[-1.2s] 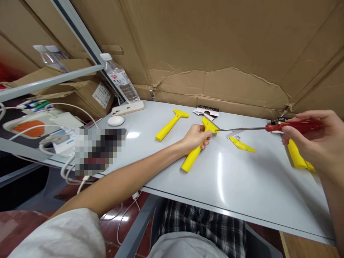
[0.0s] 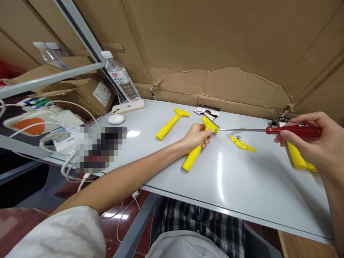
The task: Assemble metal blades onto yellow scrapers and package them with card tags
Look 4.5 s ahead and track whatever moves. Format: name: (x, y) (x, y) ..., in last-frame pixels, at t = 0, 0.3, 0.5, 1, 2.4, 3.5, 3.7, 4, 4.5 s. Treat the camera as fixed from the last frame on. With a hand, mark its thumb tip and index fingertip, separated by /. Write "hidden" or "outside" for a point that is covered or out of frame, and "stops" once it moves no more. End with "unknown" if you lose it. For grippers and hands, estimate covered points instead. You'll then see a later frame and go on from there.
left hand: (212, 135)/(209, 134) (213, 136)/(210, 134) (212, 136)/(209, 134) (212, 135)/(210, 134) (213, 134)/(210, 133) (213, 135)/(211, 134) (213, 135)/(210, 134) (212, 133)/(209, 132) (215, 128)/(211, 134)
right hand: (277, 136)/(291, 125) (278, 132)/(283, 130) (276, 136)/(281, 131) (277, 137)/(281, 129) (282, 129)/(289, 129) (278, 131)/(284, 131) (279, 126)/(282, 133) (274, 126)/(274, 131) (257, 133)/(260, 132)

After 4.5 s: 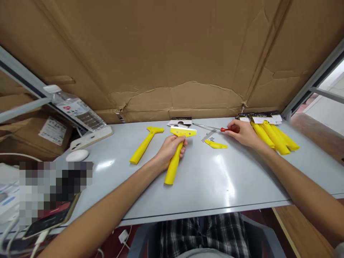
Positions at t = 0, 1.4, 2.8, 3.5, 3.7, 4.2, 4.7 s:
yellow scraper with blade: (177, 152) (184, 160) (184, 167) (183, 162) (182, 160) (176, 156) (180, 163)
left hand: (188, 137)/(185, 143) (201, 147)/(195, 144) (204, 153)/(197, 150) (199, 152)/(194, 147) (193, 153)/(193, 145) (187, 147)/(183, 141) (190, 148)/(185, 138)
right hand: (225, 131)/(229, 130) (215, 139)/(214, 141) (204, 151)/(203, 151) (207, 148)/(204, 142) (212, 142)/(210, 138) (225, 130)/(225, 132) (221, 136)/(220, 137)

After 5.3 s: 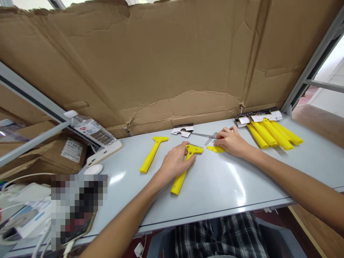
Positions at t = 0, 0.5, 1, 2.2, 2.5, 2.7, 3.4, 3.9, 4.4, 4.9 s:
yellow scraper with blade: (184, 169) (184, 166) (188, 166) (196, 169) (196, 170) (195, 170) (196, 171) (195, 171) (194, 163) (192, 161)
left hand: (194, 155)/(190, 145) (193, 158)/(198, 151) (201, 153)/(200, 146) (207, 154)/(205, 151) (208, 155)/(206, 152) (208, 155)/(206, 152) (207, 156)/(207, 153) (207, 156)/(206, 153) (199, 150)/(197, 146) (199, 149)/(196, 144)
right hand: (219, 143)/(215, 146) (217, 143)/(217, 146) (214, 145)/(212, 145) (209, 148)/(207, 149) (209, 148)/(208, 148) (209, 148)/(207, 148) (208, 149)/(208, 149) (209, 146)/(209, 146) (221, 134)/(222, 135) (222, 141)/(221, 137)

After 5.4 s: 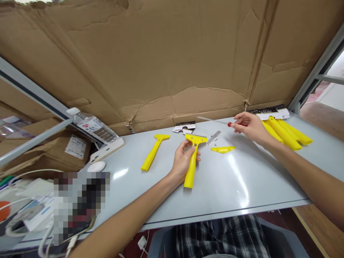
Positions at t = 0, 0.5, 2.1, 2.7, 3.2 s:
yellow scraper with blade: (192, 158) (193, 158) (194, 160) (195, 164) (198, 165)
red-handled screwdriver: (229, 125) (235, 128) hidden hidden (202, 108)
right hand: (230, 126)/(234, 121) (239, 128)/(243, 124) unknown

